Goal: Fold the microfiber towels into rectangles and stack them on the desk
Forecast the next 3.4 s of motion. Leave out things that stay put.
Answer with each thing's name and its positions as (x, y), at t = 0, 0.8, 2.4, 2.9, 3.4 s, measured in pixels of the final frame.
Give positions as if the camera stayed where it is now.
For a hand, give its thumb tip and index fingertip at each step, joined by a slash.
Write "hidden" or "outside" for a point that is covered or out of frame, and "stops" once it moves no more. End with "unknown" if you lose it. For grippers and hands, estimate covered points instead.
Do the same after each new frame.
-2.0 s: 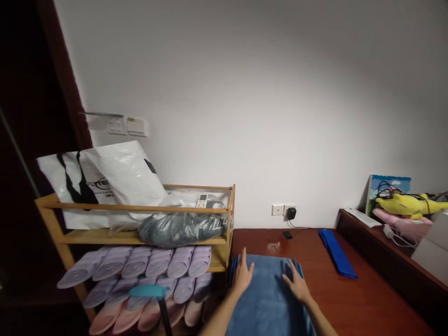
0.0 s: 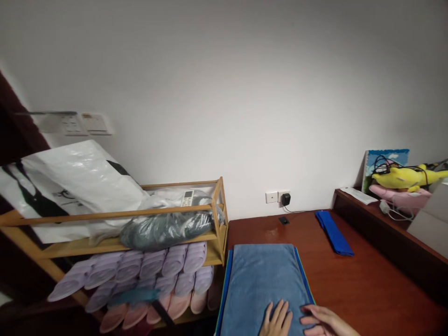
royal blue microfiber towel: (334, 233) (334, 233) (341, 272) (343, 278) outside
right hand: (315, 307)/(307, 311) (324, 249)/(323, 246) (346, 293)/(359, 298) (353, 287)/(350, 283) outside

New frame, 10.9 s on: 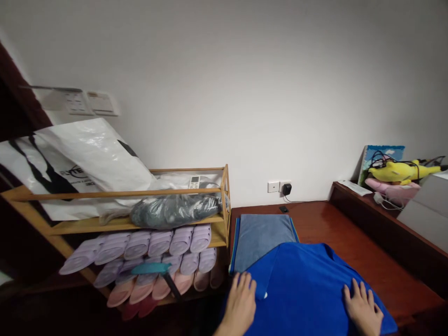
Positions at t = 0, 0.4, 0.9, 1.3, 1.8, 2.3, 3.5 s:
royal blue microfiber towel: (308, 292) (300, 291) (298, 293) (296, 298) (288, 283) (285, 280) (295, 272)
left hand: (253, 296)/(255, 278) (235, 264)/(240, 251) (242, 307)/(248, 281) (214, 310)/(215, 291) unknown
right hand: (346, 289)/(355, 281) (346, 289)/(355, 281) (347, 289)/(355, 281) (348, 291)/(356, 282) (343, 278)/(344, 272) (326, 262)/(328, 257) (367, 254)/(367, 259)

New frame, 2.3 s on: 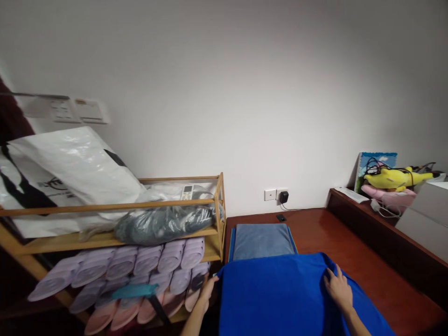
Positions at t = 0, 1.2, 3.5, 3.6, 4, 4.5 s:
royal blue microfiber towel: (283, 298) (293, 289) (294, 281) (297, 281) (294, 282) (296, 300)
left hand: (214, 276)/(215, 269) (223, 266)/(224, 263) (291, 255)/(288, 248) (292, 254)/(289, 246) (292, 248)/(289, 243) (286, 227)/(284, 229)
right hand: (326, 275)/(327, 269) (367, 266)/(367, 270) unknown

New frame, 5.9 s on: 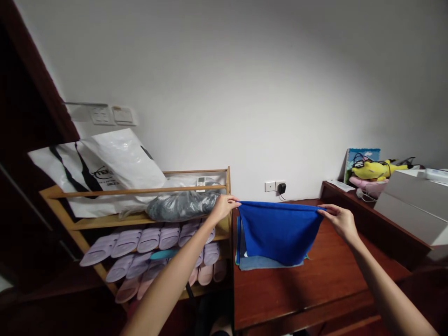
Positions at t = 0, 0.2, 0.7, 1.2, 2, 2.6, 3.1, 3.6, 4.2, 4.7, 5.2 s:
royal blue microfiber towel: (278, 232) (277, 231) (280, 251) (275, 276) (264, 258) (266, 269) (273, 293) (273, 284) (277, 274) (275, 257) (267, 251)
towel stack with gray-blue towel: (262, 263) (262, 263) (262, 263) (262, 263) (262, 263) (263, 222) (264, 242) (253, 232) stops
left hand: (242, 204)/(240, 204) (240, 205)/(238, 205) (233, 225)/(233, 227) (238, 241)/(237, 239) (249, 253)/(246, 241) (248, 261)/(244, 249) (244, 287)/(246, 273) (241, 279)/(240, 274) (243, 247)/(240, 247) (247, 221)/(243, 226) unknown
right hand: (318, 211)/(318, 208) (321, 213)/(321, 212) (344, 232)/(349, 233) (311, 230)/(315, 235) (276, 248)/(278, 239) (284, 254)/(288, 244) (301, 276)/(300, 268) unknown

